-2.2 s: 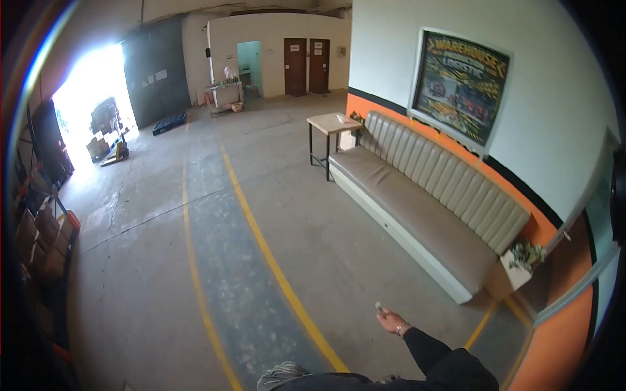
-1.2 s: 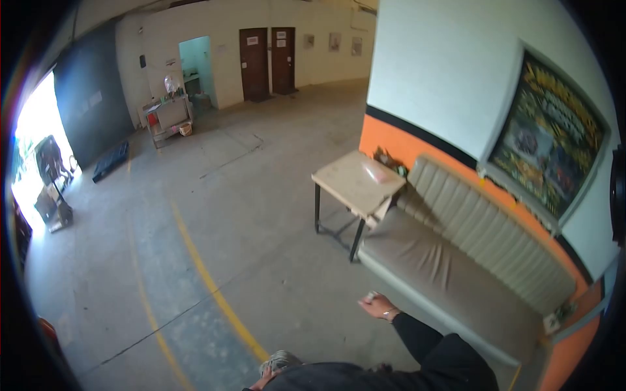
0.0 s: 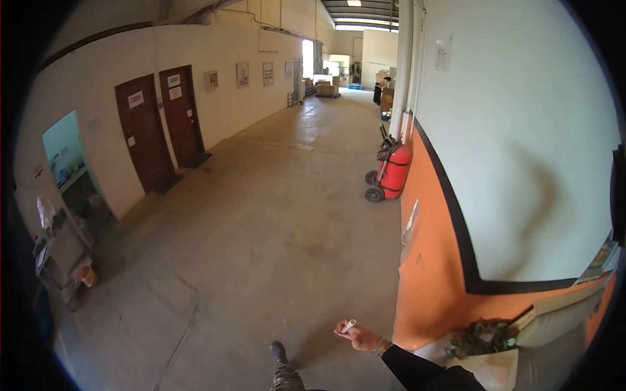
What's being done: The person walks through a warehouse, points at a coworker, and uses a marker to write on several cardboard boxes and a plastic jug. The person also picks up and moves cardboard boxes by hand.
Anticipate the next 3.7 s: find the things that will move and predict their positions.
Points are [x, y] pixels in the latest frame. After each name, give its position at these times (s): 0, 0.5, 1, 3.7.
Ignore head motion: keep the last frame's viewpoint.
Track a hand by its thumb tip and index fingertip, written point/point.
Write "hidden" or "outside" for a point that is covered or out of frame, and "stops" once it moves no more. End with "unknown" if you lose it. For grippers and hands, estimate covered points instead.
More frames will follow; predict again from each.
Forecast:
white permanent marker: [348, 326] [323, 227] hidden hidden
left hand: outside [230, 211]/[230, 214] [261, 183]/[260, 186] [379, 108]/[380, 108]
right hand: [347, 335]/[343, 334] [330, 220]/[317, 230] [317, 167]/[315, 174] [393, 118]/[394, 121]

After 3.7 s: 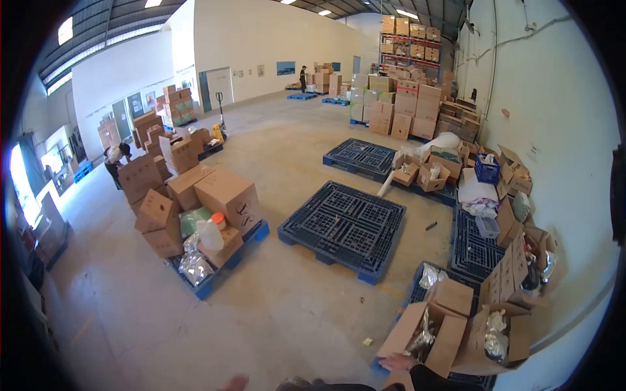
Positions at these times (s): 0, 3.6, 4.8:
left hand: [240, 363]/[242, 358] [294, 76]/[295, 72] [300, 72]/[300, 70]
right hand: [379, 366]/[380, 363] [305, 104]/[306, 106] [315, 93]/[315, 94]

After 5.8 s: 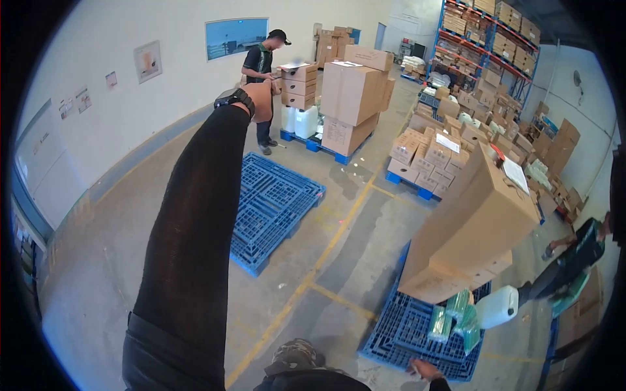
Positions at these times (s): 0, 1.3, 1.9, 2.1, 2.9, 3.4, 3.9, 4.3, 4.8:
white permanent marker: hidden [392, 131] [398, 99] [403, 87] [396, 79] [402, 84] [402, 83] [398, 78] [385, 72]
black marker cap: hidden [386, 131] [394, 97] [398, 85] [391, 78] [399, 84] [392, 80] [387, 78] [380, 74]
left hand: [261, 112]/[264, 89] [364, 130]/[360, 128] [374, 112]/[371, 114] [374, 114]/[372, 117] [391, 104]/[390, 106] [400, 89]/[398, 90] [401, 87]/[398, 86] [396, 82]/[394, 81] [379, 75]/[379, 74]
right hand: [413, 360]/[407, 370] [388, 129]/[389, 132] [395, 97]/[395, 99] [400, 85]/[400, 87] [392, 78]/[392, 79] [399, 83]/[399, 85] [401, 82]/[400, 82] [397, 77]/[396, 77] [383, 72]/[382, 71]

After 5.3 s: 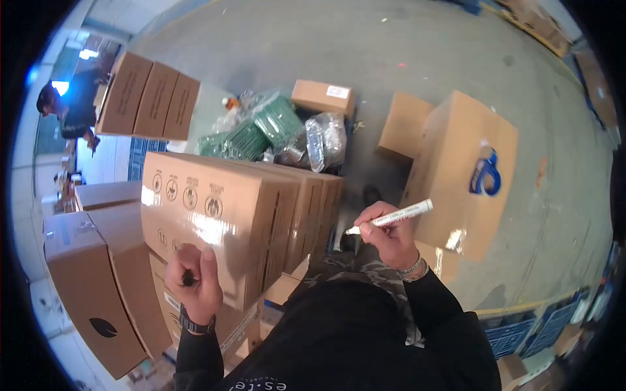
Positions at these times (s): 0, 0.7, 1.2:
white permanent marker: [391, 218] [280, 141] [264, 140]
left hand: [206, 249]/[197, 274] [233, 193]/[219, 216] [234, 200]/[223, 227]
right hand: [363, 227]/[359, 226] [264, 153]/[259, 155] [241, 159]/[236, 159]

